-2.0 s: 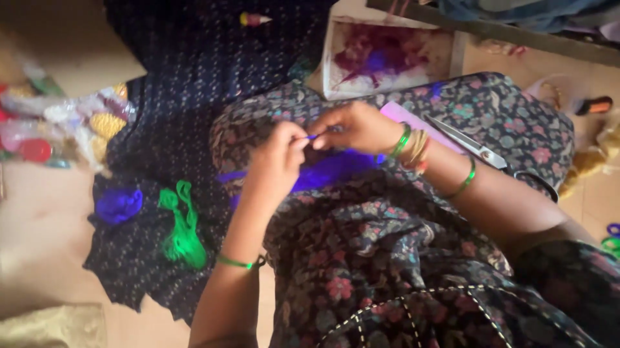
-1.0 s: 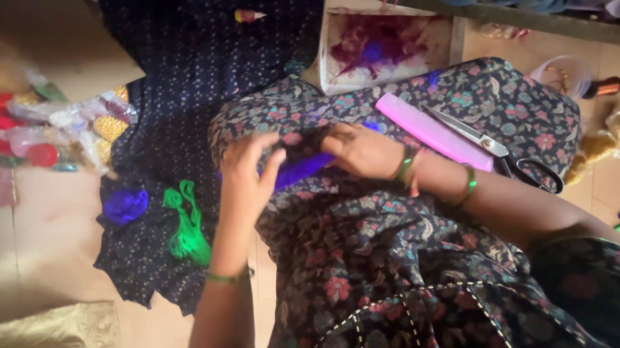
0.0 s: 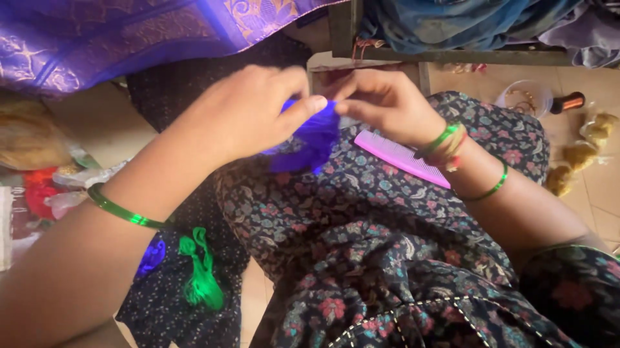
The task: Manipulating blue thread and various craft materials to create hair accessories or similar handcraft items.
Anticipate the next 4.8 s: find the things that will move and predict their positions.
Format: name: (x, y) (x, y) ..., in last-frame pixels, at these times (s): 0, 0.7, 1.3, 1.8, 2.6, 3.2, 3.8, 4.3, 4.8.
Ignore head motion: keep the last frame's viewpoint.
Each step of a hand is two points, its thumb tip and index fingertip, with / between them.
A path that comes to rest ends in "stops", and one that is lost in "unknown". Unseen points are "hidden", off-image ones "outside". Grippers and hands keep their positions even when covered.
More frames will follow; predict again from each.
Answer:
large blue thread bundle: (318, 124) (335, 106) (346, 124) (376, 140) (361, 122) (391, 118) (353, 146) (297, 154) (532, 66)
small clear plastic bead cup: (524, 101) (524, 101) (524, 101) (524, 101) (533, 108) (541, 101) stops
left hand: (320, 105)/(299, 108) (347, 96)/(351, 89) (351, 111)/(344, 106) (365, 140)/(363, 139) (349, 118)/(345, 113) (384, 113)/(380, 114) (324, 146)/(328, 155) (258, 126)/(265, 134) (175, 103)/(182, 106)
right hand: (340, 113)/(334, 110) (363, 108)/(348, 86) (401, 120)/(394, 105) (418, 137)/(413, 140) (545, 126)/(558, 109) (496, 91)/(490, 80) (410, 121)/(405, 124) (320, 163)/(316, 163) (558, 39)/(548, 46)

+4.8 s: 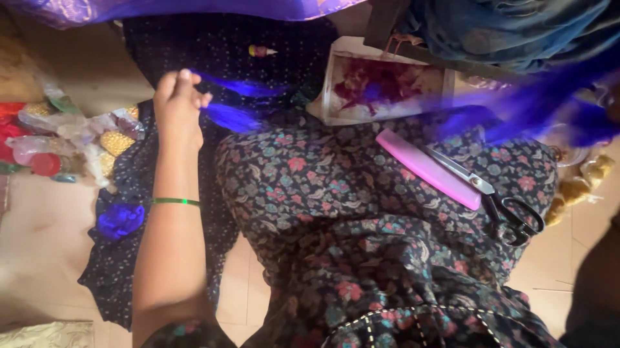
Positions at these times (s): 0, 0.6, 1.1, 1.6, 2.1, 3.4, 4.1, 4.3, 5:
large blue thread bundle: (547, 104) (370, 115) (388, 126) (392, 106) (401, 98) (398, 93) (382, 108) (380, 108) (384, 128)
thin blue thread strand: (228, 97) (230, 139) (276, 183) stops
left hand: (191, 75)/(198, 80) (301, 174)/(275, 147) (384, 114)/(378, 135) (399, 82)/(384, 80) (395, 87)/(389, 81) (404, 78)/(400, 74) (405, 92)/(403, 84) (393, 76)/(394, 56) (406, 108)/(400, 111)
right hand: (578, 83)/(567, 88) (397, 127)/(387, 128) (417, 127)/(410, 119) (415, 102)/(414, 96) (450, 102)/(450, 101) (443, 119)/(435, 115) (412, 109)/(404, 80) (411, 110)/(404, 106) (418, 115)/(407, 79)

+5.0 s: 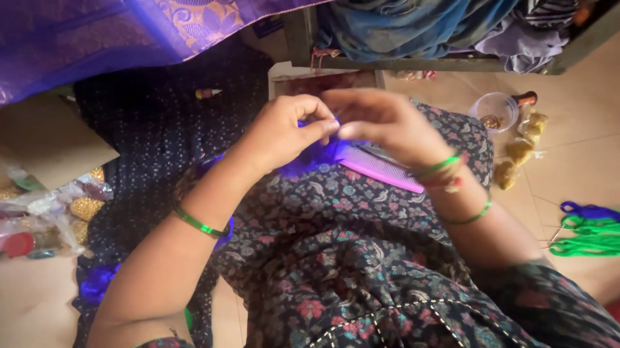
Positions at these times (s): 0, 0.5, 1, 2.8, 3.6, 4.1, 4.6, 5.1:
large blue thread bundle: (318, 150) (329, 148) (315, 138) (528, 128) (335, 155) (314, 161) (313, 143) (323, 140)
thin blue thread strand: hidden hidden hidden (237, 130) (248, 222) stops
left hand: (333, 127)/(330, 130) (305, 140)/(306, 152) (312, 92)/(316, 98) (233, 154)/(232, 160) (343, 187)/(340, 164) (314, 128)/(311, 148) (298, 124)/(289, 122) (316, 139)/(314, 131)
right hand: (342, 133)/(327, 101) (412, 118)/(411, 125) (318, 144)/(314, 149) (551, 75)/(544, 89) (353, 146)/(360, 167) (341, 153)/(334, 134) (344, 138)/(340, 135) (359, 136)/(348, 111)

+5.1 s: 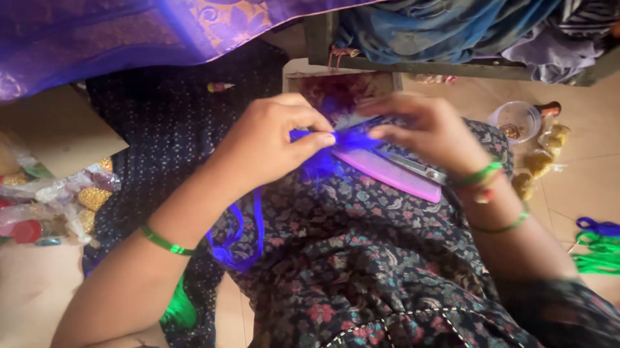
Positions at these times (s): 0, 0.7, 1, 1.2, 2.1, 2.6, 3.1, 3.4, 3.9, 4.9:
large blue thread bundle: (334, 143) (338, 136) (320, 153) (314, 160) (321, 141) (445, 116) (541, 98) (406, 113) (351, 139) (310, 111)
thin blue thread strand: hidden hidden hidden hidden hidden (243, 83) (293, 162) (288, 167) (299, 198) (299, 198)
left hand: (328, 142)/(326, 134) (321, 132)/(319, 123) (339, 136)/(338, 137) (311, 145)/(308, 164) (304, 80)/(309, 95) (200, 48)/(203, 50) (288, 189)/(283, 196) (305, 212)/(295, 208) (322, 139)/(329, 142) (285, 62)/(268, 58)
right hand: (371, 140)/(361, 115) (414, 132)/(409, 114) (350, 135)/(337, 108) (375, 151)/(369, 153) (329, 139)/(323, 141) unknown

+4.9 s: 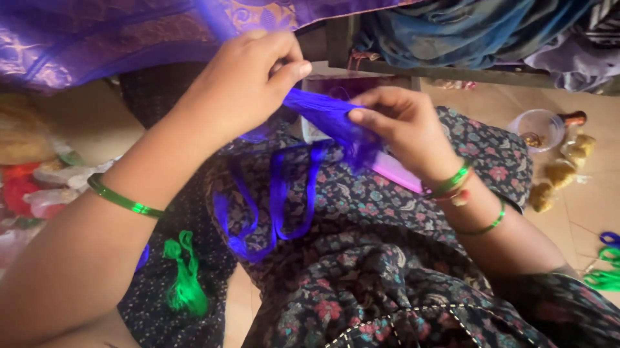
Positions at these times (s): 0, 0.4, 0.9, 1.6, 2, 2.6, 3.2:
large blue thread bundle: (327, 113) (342, 109) (338, 108) (342, 102) (342, 121) (336, 139) (333, 157)
left hand: (307, 66)/(291, 62) (326, 100)/(321, 92) (325, 98)/(321, 93) (300, 74)/(301, 73) (340, 118)/(340, 106) (319, 140)/(319, 140) (348, 88)/(349, 107)
right hand: (355, 115)/(351, 107) (385, 101)/(380, 87) (359, 111)/(354, 105) (409, 112)/(406, 114) (390, 107)/(384, 86) (417, 137)/(411, 138) (328, 145)/(326, 131)

